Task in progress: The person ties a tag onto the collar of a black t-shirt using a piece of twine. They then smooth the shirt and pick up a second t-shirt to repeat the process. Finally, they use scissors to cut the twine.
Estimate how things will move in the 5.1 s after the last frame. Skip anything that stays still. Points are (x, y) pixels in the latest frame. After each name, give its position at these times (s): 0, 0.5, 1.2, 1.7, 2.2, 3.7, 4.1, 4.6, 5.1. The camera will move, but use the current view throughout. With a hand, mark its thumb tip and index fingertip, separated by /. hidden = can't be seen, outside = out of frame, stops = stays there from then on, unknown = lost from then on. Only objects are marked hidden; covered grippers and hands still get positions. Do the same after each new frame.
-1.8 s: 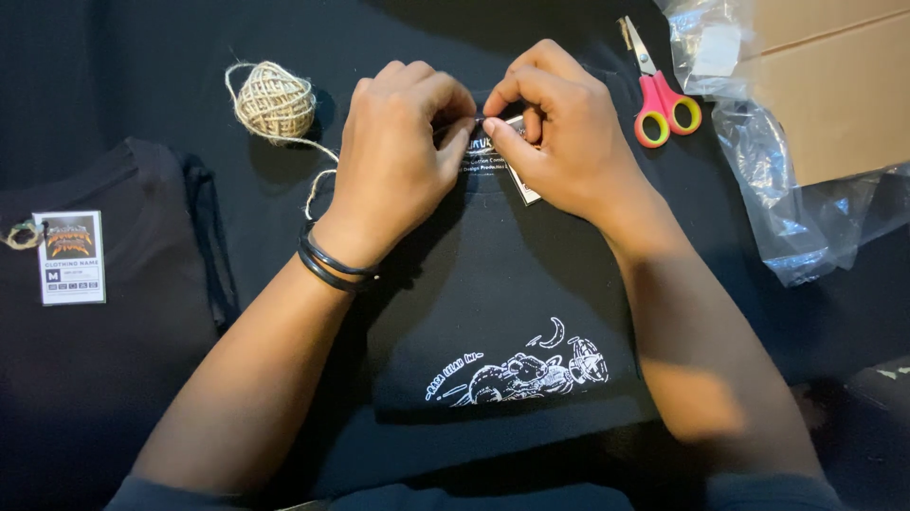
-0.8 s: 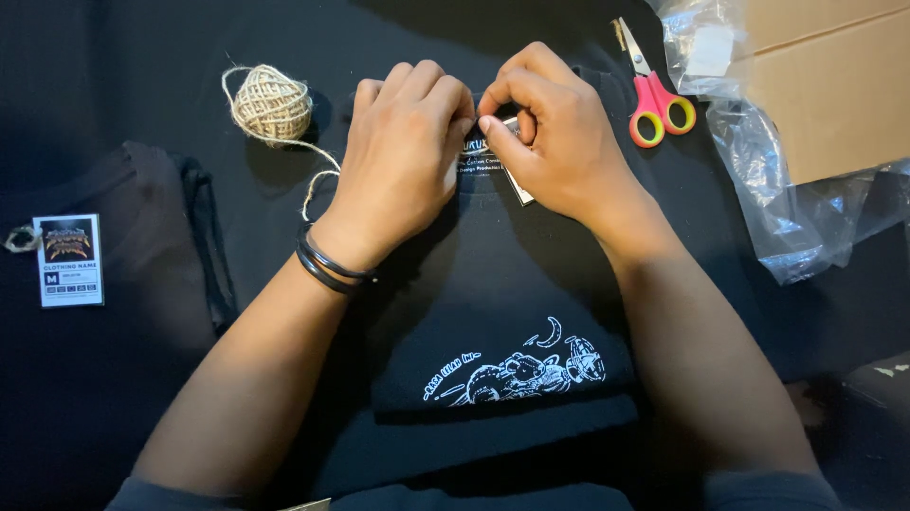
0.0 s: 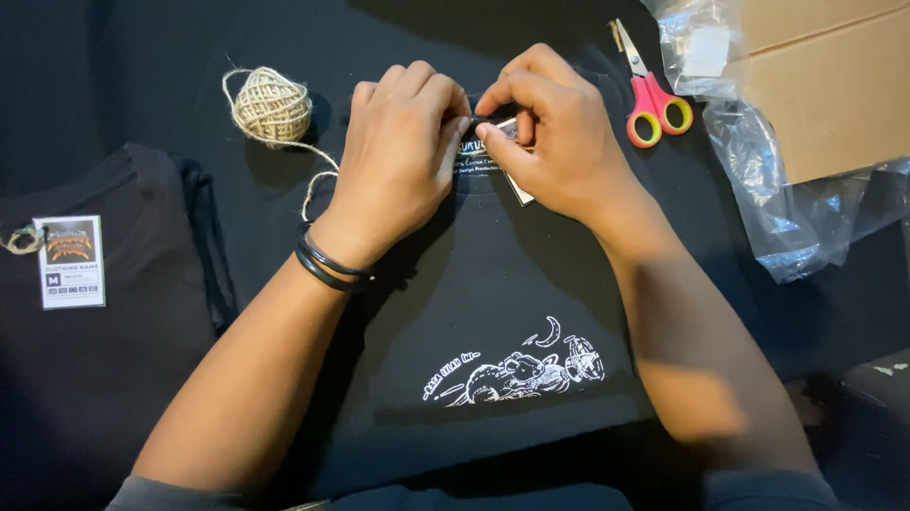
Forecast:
white printed hang tag: (515, 162) (511, 167) (515, 170) (514, 163) (518, 167) (500, 185) (495, 184) stops
short piece of twine: (473, 145) (474, 144) (478, 150) (488, 122) (496, 121) (498, 119) (493, 127) (479, 130) (465, 124)
left hand: (457, 120)/(456, 127) (463, 117)/(457, 128) (468, 121)/(463, 126) (474, 127)/(467, 126) (471, 127)/(465, 129) (487, 149)/(457, 133) (480, 150)/(457, 135) (481, 155)/(461, 130) (445, 138)/(433, 123)
right hand: (485, 127)/(484, 118) (484, 119)/(485, 121) (495, 126)/(494, 126) (515, 126)/(502, 115) (516, 124)/(511, 129) (526, 118)/(528, 124) (526, 125)/(529, 132) (507, 128)/(516, 142) (504, 129)/(509, 139)

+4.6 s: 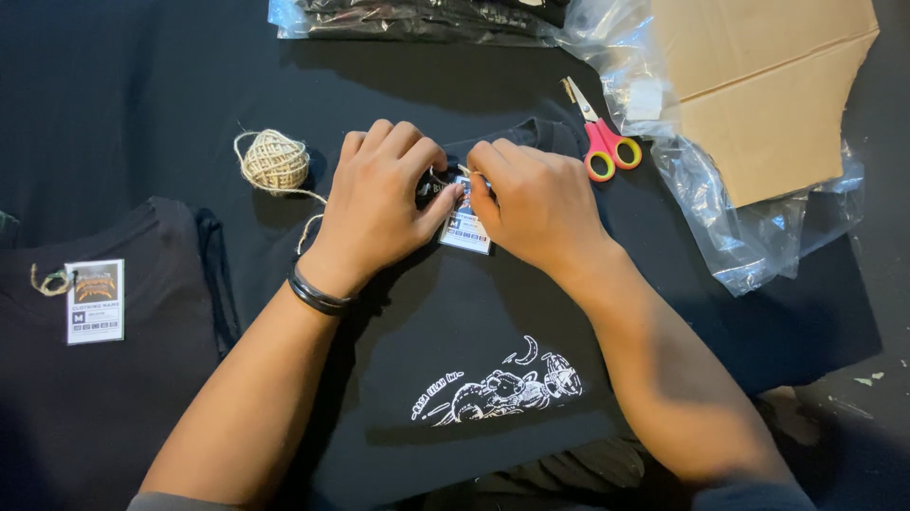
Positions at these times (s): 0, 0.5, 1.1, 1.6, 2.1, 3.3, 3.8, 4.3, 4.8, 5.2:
left hand: (455, 193)/(437, 173) (425, 180)/(412, 168) (435, 174)/(426, 173) (438, 178)/(431, 175) (436, 174)/(434, 171) (436, 175)/(428, 177) (447, 177)/(435, 171) (456, 200)/(439, 203) (455, 202)/(440, 206) (454, 195)/(441, 199)

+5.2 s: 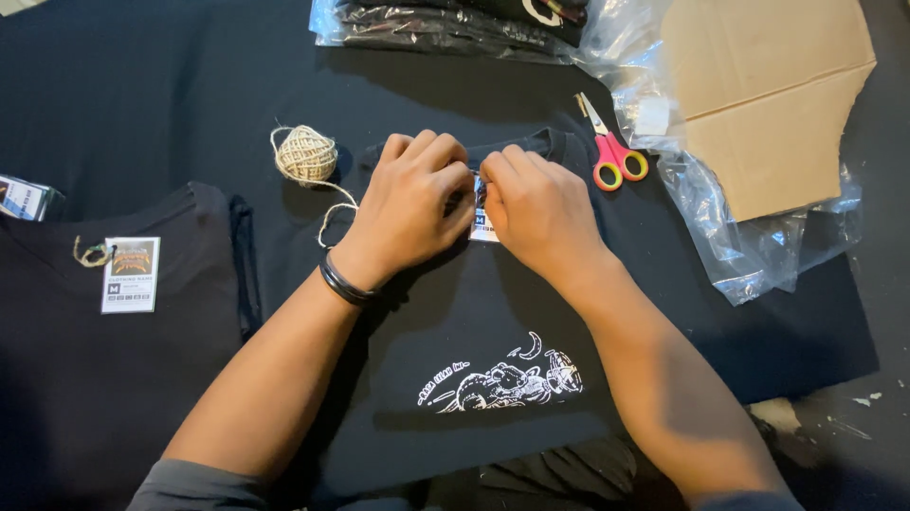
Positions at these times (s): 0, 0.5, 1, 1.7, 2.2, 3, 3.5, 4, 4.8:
short piece of twine: (475, 173) (476, 174) (476, 176) (465, 180) (459, 177) (453, 177) (464, 185) (459, 184) (476, 195)
left hand: (469, 194)/(456, 197) (469, 191)/(458, 197) (462, 202)/(451, 196) (448, 176)/(443, 174) (445, 177)/(439, 178) (440, 189)/(430, 182) (447, 193)/(444, 187) (449, 198)/(445, 188) (464, 209)/(456, 204)

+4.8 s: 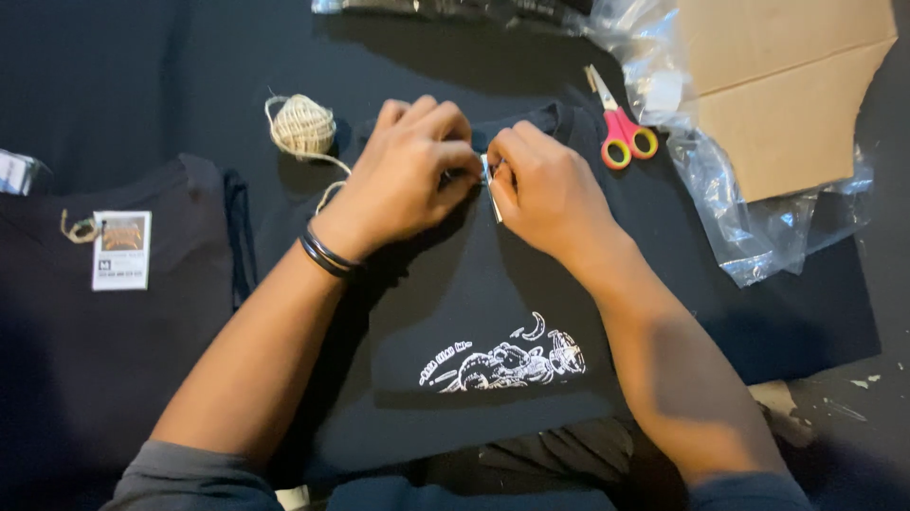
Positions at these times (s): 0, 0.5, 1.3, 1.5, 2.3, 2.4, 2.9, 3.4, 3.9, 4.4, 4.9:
white printed hang tag: (491, 190) (491, 191) (464, 196) (461, 203) (483, 193) (483, 195) (477, 197) (473, 198) (487, 192) stops
short piece of twine: (482, 170) (479, 167) (469, 168) (468, 170) (466, 147) (466, 150) (466, 147) (465, 145) (466, 145) (466, 156) (476, 171)
left hand: (469, 185)/(461, 180) (464, 176)/(451, 172) (463, 162)/(449, 165) (461, 168)/(447, 168) (459, 179)/(447, 173) (460, 180)/(448, 174) (457, 181)/(451, 167) (460, 180)/(444, 175) (448, 150)/(443, 138) (454, 174)/(449, 176) (470, 175)/(462, 160)
right hand: (504, 167)/(502, 168) (503, 170)/(504, 172) (493, 167)/(483, 163) (485, 173)/(483, 172) (490, 159)/(507, 160) (490, 159)/(505, 161) (492, 158)/(508, 160) (476, 161)/(495, 164) (492, 150)/(508, 151) (492, 164)/(492, 158) (499, 163)/(492, 158)

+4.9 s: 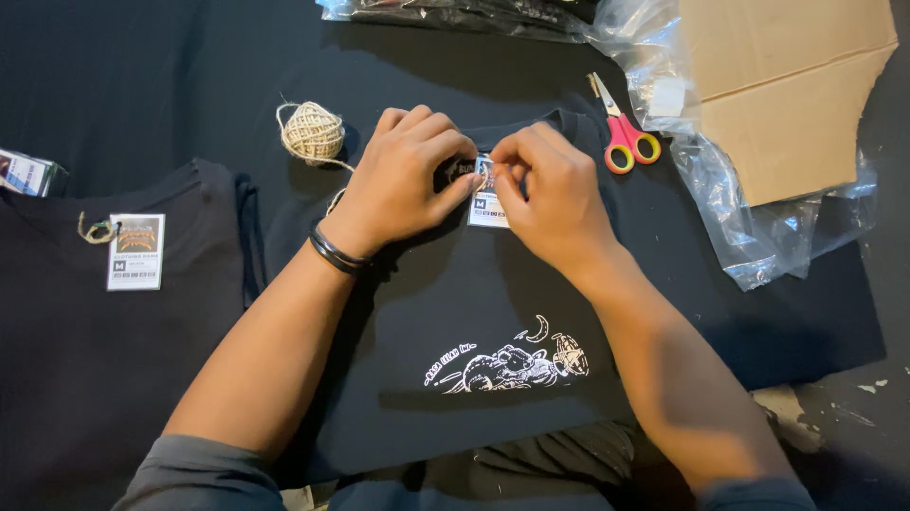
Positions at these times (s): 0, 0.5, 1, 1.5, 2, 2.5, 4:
white printed hang tag: (486, 193) (485, 193) (486, 196) (483, 198) (484, 199) (498, 187) (511, 197)
short piece of twine: (481, 173) (469, 155) (465, 170) (460, 170) (464, 175) (471, 161) (477, 168)
left hand: (474, 178)/(467, 163) (454, 156)/(456, 151) (456, 163)/(454, 154) (454, 162)/(462, 153) (463, 178)/(476, 156) (456, 176)/(476, 145) (466, 168)/(473, 157)
right hand: (503, 166)/(496, 161) (498, 179)/(493, 170) (483, 182)/(476, 168) (476, 186)/(472, 171) (477, 185)/(472, 172) (474, 208)/(478, 155) (491, 181)/(492, 174)

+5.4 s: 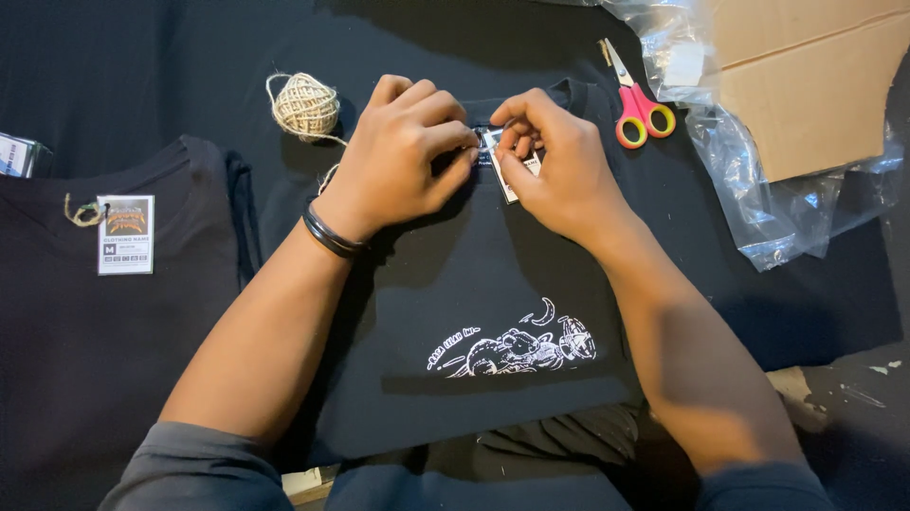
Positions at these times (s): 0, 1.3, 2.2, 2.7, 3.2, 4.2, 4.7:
short piece of twine: (486, 142) (478, 158) (479, 158) (469, 144) (479, 156) (476, 152) (488, 148)
right hand: (507, 152)/(498, 128) (491, 153)/(494, 160) (496, 147)/(491, 155) (493, 144)/(495, 147) (487, 142)/(490, 147) (482, 145)/(496, 151) (519, 153)/(518, 153)

